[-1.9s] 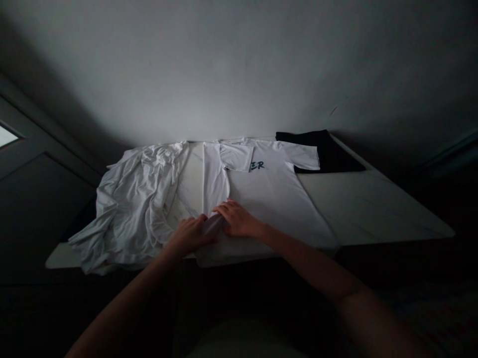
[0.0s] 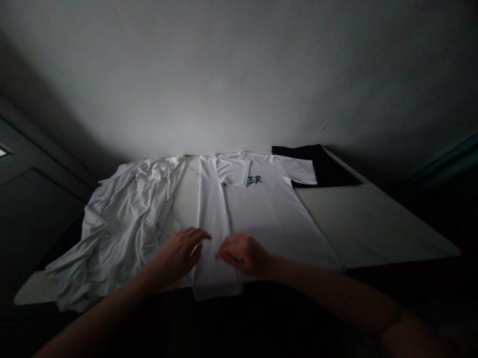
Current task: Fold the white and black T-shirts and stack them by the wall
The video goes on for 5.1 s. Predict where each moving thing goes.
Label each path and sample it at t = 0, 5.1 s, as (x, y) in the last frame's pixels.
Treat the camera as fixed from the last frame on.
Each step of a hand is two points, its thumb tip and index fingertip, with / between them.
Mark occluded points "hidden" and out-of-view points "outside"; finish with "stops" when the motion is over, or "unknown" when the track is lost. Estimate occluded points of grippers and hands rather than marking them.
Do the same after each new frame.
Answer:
white T-shirt with blue print: (252, 214) (230, 206)
left hand: (199, 243)/(213, 238) (219, 171)/(213, 169)
right hand: (215, 259)/(216, 260) (241, 160)/(244, 156)

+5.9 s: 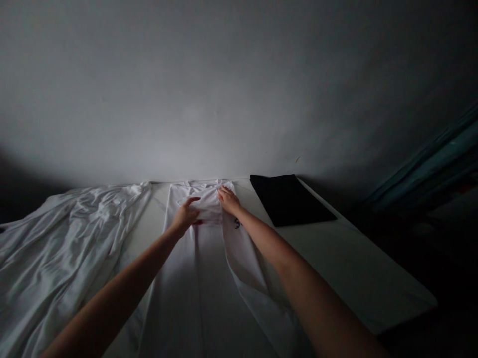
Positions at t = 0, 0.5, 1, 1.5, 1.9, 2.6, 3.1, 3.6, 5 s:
white T-shirt with blue print: (209, 254) (206, 254) (208, 250) (210, 252) (208, 262) (210, 262) (211, 267) (213, 274) (216, 287)
left hand: (203, 212)/(200, 200) (189, 206)/(184, 199) (197, 191)/(200, 188) (230, 196)/(233, 192) (232, 198)/(234, 192) (200, 212)/(198, 201) (245, 257)/(253, 247) (261, 326)/(269, 319) outside
right hand: (217, 195)/(216, 191) (216, 206)/(219, 197) (214, 208)/(219, 196) (216, 217)/(220, 203) (228, 266)/(223, 243) (216, 235)/(213, 218) (241, 278)/(232, 266) outside/(290, 357) outside

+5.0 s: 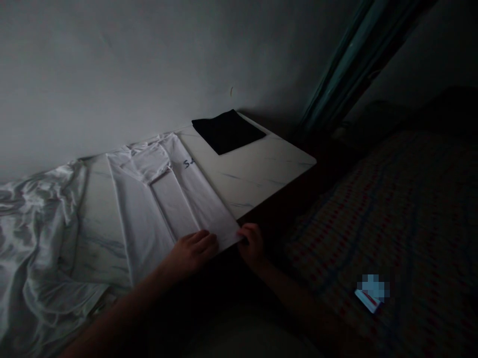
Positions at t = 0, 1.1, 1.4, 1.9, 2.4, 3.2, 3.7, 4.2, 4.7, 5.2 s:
white T-shirt with blue print: (166, 204) (163, 203) (143, 176) (159, 174) (159, 175) (156, 171) (159, 173) (153, 167) (157, 179) (172, 205)
left hand: (214, 250)/(216, 247) (144, 287)/(155, 271) (79, 171)/(97, 176) (113, 148)/(115, 151) (112, 153)/(112, 151) (109, 151)/(101, 155) (115, 154)/(108, 149) (118, 180)/(106, 175) (133, 217)/(130, 211) (112, 188)/(109, 184)
right hand: (239, 236)/(233, 234) (225, 223)/(211, 224) (174, 142)/(174, 145) (168, 134)/(169, 138) (165, 136)/(165, 136) (163, 134)/(171, 131) (165, 136)/(166, 132) (180, 149)/(185, 144) (201, 180)/(198, 174) (176, 172)/(173, 172)

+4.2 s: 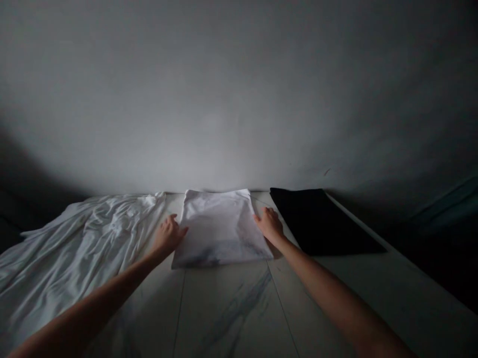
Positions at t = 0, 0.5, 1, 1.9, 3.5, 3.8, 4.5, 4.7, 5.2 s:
white T-shirt with blue print: (220, 227) (226, 258) (230, 312) (228, 316) (215, 305) (225, 313) (226, 305) stops
left hand: (185, 229)/(178, 216) (182, 309)/(181, 290) (179, 248)/(178, 237) (184, 243)/(181, 233) (192, 277)/(201, 257) (198, 268)/(200, 249) (271, 221)/(263, 226) (272, 221)/(266, 224) (275, 221)/(269, 221)
right hand: (256, 217)/(261, 212) (278, 287)/(274, 271) (254, 264)/(247, 258) (180, 291)/(179, 264) unknown

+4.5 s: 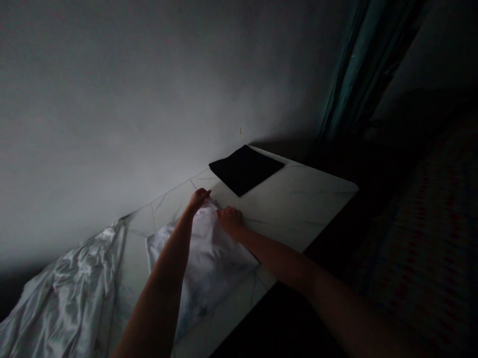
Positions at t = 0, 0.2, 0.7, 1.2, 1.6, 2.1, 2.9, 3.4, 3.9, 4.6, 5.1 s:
white T-shirt with blue print: (200, 261) (204, 258) (205, 259) (198, 263) (199, 264) (185, 267) (178, 283) (185, 277) (182, 280) (248, 197) (220, 127)
left hand: (211, 190)/(209, 197) (212, 190)/(209, 195) (213, 189)/(211, 191) (213, 194)/(211, 197) (212, 199)/(206, 201) (202, 200)/(203, 197) (175, 251)/(167, 237) (158, 323)/(156, 298) (160, 242)/(153, 248) (232, 200)/(238, 201) (216, 153)/(216, 156)
right hand: (218, 211)/(221, 216) (220, 213)/(221, 217) (224, 213)/(223, 213) (224, 213)/(224, 214) (225, 213)/(224, 214) (224, 213)/(226, 213) (210, 231)/(207, 216) (247, 251)/(241, 235) unknown

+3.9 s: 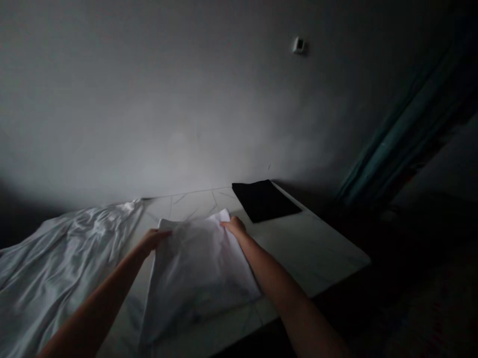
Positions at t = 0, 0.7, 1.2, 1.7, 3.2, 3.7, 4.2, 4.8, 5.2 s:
white T-shirt with blue print: (198, 271) (281, 229) (272, 189) (266, 196) (264, 196) (259, 200) stops
crumpled white T-shirt: (67, 268) (67, 268) (67, 268) (67, 268) (67, 268) (67, 268) (67, 268) outside outside
left hand: (178, 231)/(169, 235) (259, 220)/(259, 224) (247, 176)/(245, 179) (237, 183)/(235, 183) (256, 193)/(247, 187) unknown

